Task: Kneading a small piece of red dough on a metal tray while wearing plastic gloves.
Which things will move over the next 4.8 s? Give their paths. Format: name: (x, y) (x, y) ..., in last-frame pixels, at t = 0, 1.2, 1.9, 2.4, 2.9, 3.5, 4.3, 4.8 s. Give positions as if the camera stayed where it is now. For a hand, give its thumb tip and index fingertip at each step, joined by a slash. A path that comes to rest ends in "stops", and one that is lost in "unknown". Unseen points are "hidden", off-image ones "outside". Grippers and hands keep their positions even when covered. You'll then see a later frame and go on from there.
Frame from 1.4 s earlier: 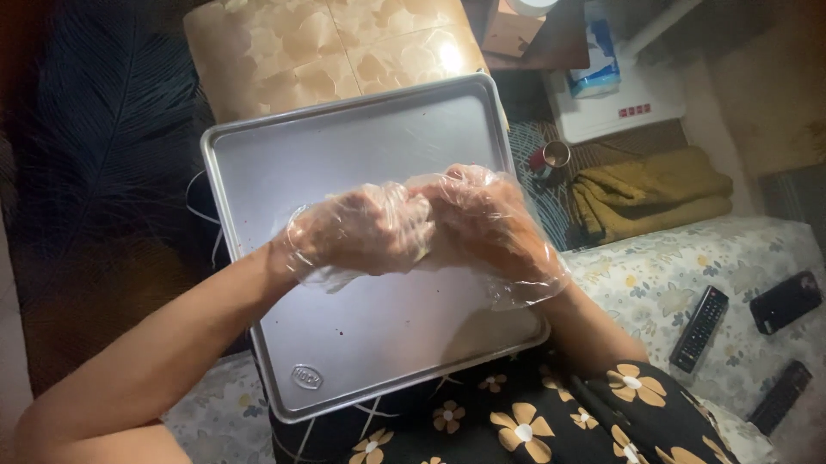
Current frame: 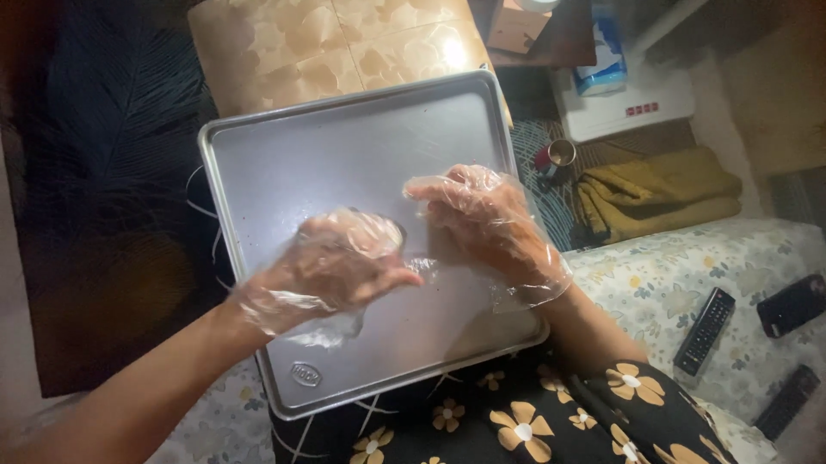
red dough: hidden hidden hidden hidden (388, 254) (372, 251) (372, 251) (366, 260)
metal baking tray: (376, 242) (376, 242) (376, 242) (376, 242) (376, 242) (376, 242) (361, 253) (366, 252)
left hand: (411, 277)/(377, 273) (383, 265)/(411, 228) (431, 241)/(400, 235) (245, 314)/(265, 217) (286, 193)/(307, 217) (295, 172)/(210, 176) (221, 156)/(136, 159) (317, 247)/(325, 238)
right hand: (436, 202)/(410, 198) (453, 212)/(414, 200) (418, 246)/(408, 187) (352, 275)/(319, 249) (384, 255)/(376, 241) (407, 255)/(383, 213) (447, 85)/(440, 63) (360, 265)/(344, 255)

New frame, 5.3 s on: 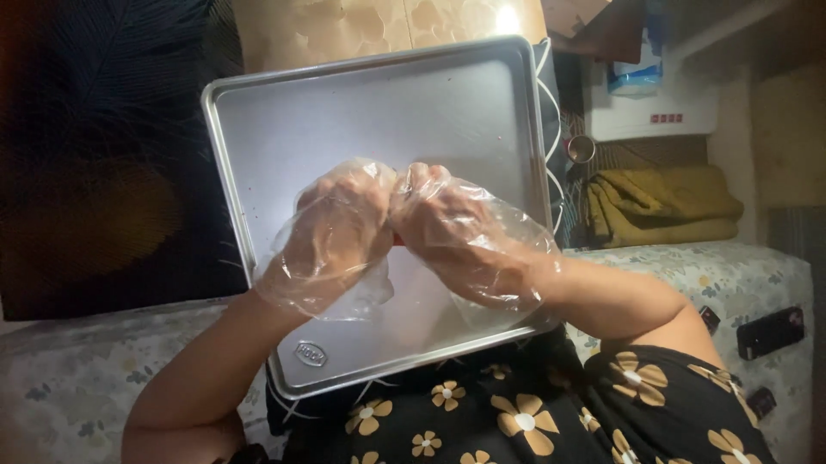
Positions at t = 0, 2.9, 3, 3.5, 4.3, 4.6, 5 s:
left hand: (384, 186)/(381, 181) (268, 277)/(328, 237) (255, 273)/(321, 234) (380, 269)/(398, 246) (395, 225)/(378, 216) (387, 230)/(372, 218) (389, 244)/(390, 244)
right hand: (399, 225)/(407, 219) (416, 204)/(411, 218) (443, 205)/(425, 217) (416, 245)/(412, 206) (405, 242)/(409, 221) (418, 220)/(415, 205) (440, 236)/(418, 201)

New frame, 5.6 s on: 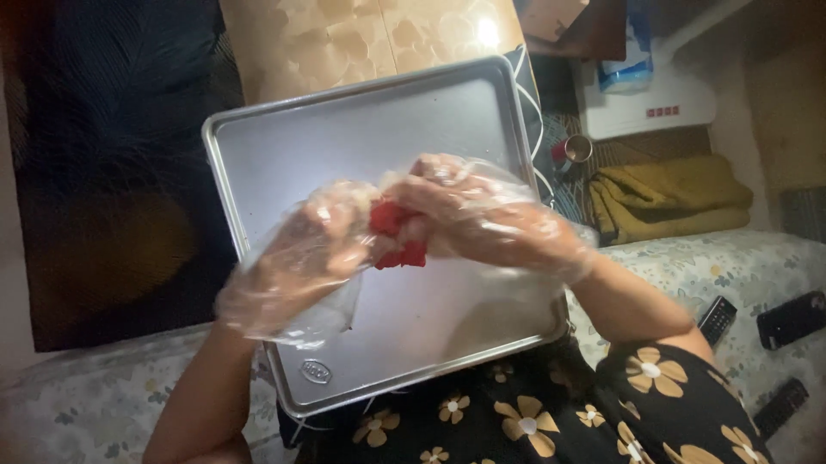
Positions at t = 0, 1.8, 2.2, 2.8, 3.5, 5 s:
red dough: (396, 233) (414, 210) (415, 222) (425, 217) (421, 202) hidden
left hand: (362, 212)/(372, 207) (352, 203)/(364, 193) (395, 210)/(394, 182) (371, 181)/(360, 172) (401, 220)/(415, 183) (385, 202)/(376, 198)
right hand: (398, 217)/(396, 209) (414, 210)/(420, 199) (474, 210)/(442, 201) (424, 252)/(416, 169) (454, 235)/(412, 181) (435, 176)/(418, 159)

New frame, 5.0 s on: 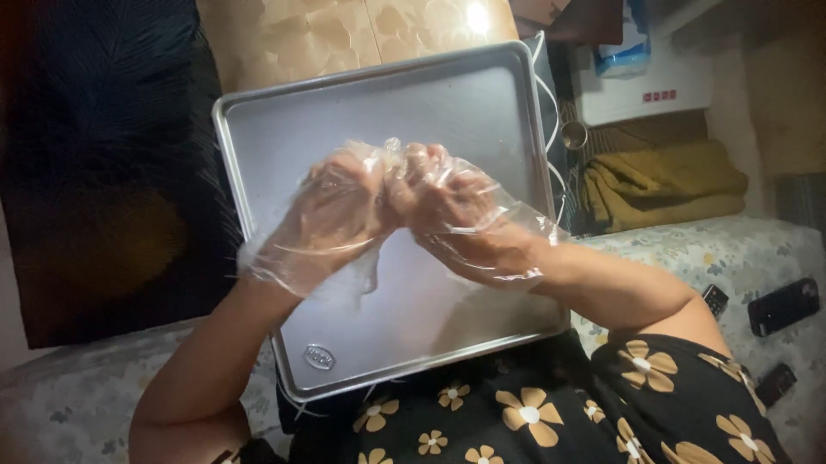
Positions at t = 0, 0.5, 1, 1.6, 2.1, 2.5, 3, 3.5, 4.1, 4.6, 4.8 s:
red dough: hidden (396, 201) (396, 215) (375, 208) (399, 207) (399, 196) (397, 202) (385, 205) (392, 196) stops
left hand: (374, 200)/(364, 196) (366, 191)/(368, 171) (398, 202)/(382, 200) (387, 230)/(365, 194) (393, 239)/(397, 188) (425, 217)/(387, 204) (390, 225)/(371, 202) (393, 226)/(363, 223) (400, 209)/(393, 204) (357, 214)/(355, 209) (240, 254)/(320, 187)
right hand: (423, 174)/(405, 157) (427, 222)/(394, 175) (389, 184)/(405, 185) (371, 223)/(376, 199) (411, 228)/(409, 189) (418, 222)/(400, 182) (416, 205)/(396, 180) (392, 230)/(392, 211) (398, 187)/(390, 170) (423, 203)/(421, 212) (428, 196)/(425, 204)

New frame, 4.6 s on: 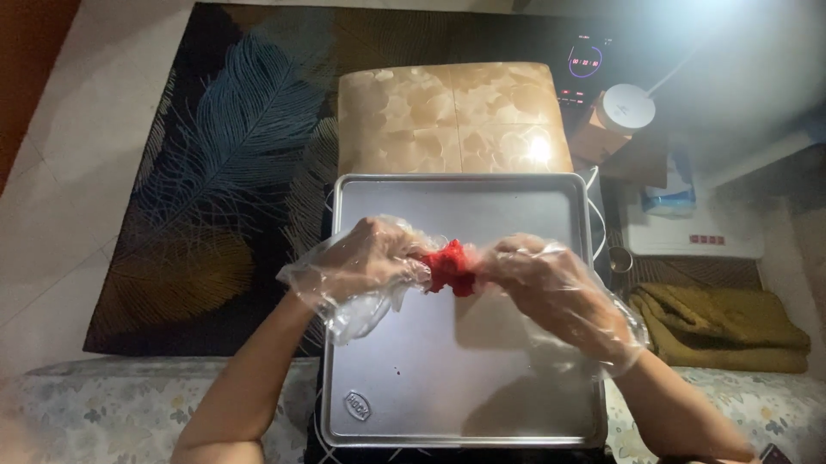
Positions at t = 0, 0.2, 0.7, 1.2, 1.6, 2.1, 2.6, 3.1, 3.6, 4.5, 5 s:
red dough: (449, 268) (453, 265) (432, 275) (467, 262) (464, 265) (460, 269) (451, 274) (452, 285) (452, 299) (463, 288) (447, 295)
left hand: (425, 273)/(423, 270) (343, 278)/(410, 242) (429, 289)/(416, 272) (432, 304)/(405, 269) (425, 294)/(402, 270) (450, 288)/(443, 273) (432, 294)/(438, 278) (414, 291)/(398, 262) (430, 299)/(403, 271) (443, 311)/(439, 279) (429, 291)/(443, 304)
right hand: (481, 275)/(478, 282) (483, 273)/(479, 280) (427, 321)/(418, 244) (453, 282)/(440, 275) (468, 287)/(434, 260) (468, 294)/(456, 256) (447, 305)/(449, 262) (407, 322)/(423, 312) (457, 297)/(447, 281) (471, 298)/(465, 279) (461, 276)/(459, 274)

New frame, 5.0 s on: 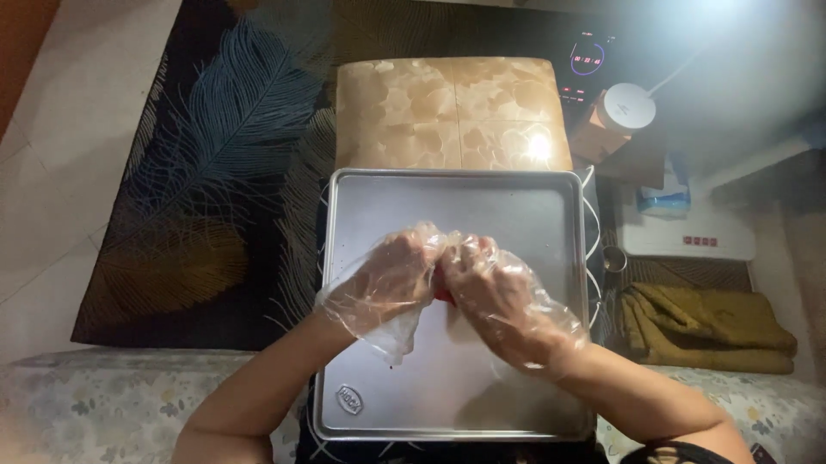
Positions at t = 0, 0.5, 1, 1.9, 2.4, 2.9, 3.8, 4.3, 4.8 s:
red dough: (444, 290) (448, 275) (442, 267) (438, 273) (455, 265) (460, 266) (447, 267) stops
left hand: (426, 286)/(439, 299) (435, 295)/(422, 288) (424, 271)/(421, 270) (419, 288)/(414, 282) (452, 271)/(420, 273) (460, 284)/(450, 262) (439, 257)/(437, 263) (375, 280)/(410, 256) (337, 291)/(394, 241)
right hand: (459, 271)/(457, 269) (464, 284)/(453, 263) (476, 299)/(453, 264) (452, 292)/(446, 261) (441, 293)/(447, 279) (467, 292)/(461, 254) (462, 270)/(451, 253) (445, 252)/(446, 252) (447, 255)/(459, 267)

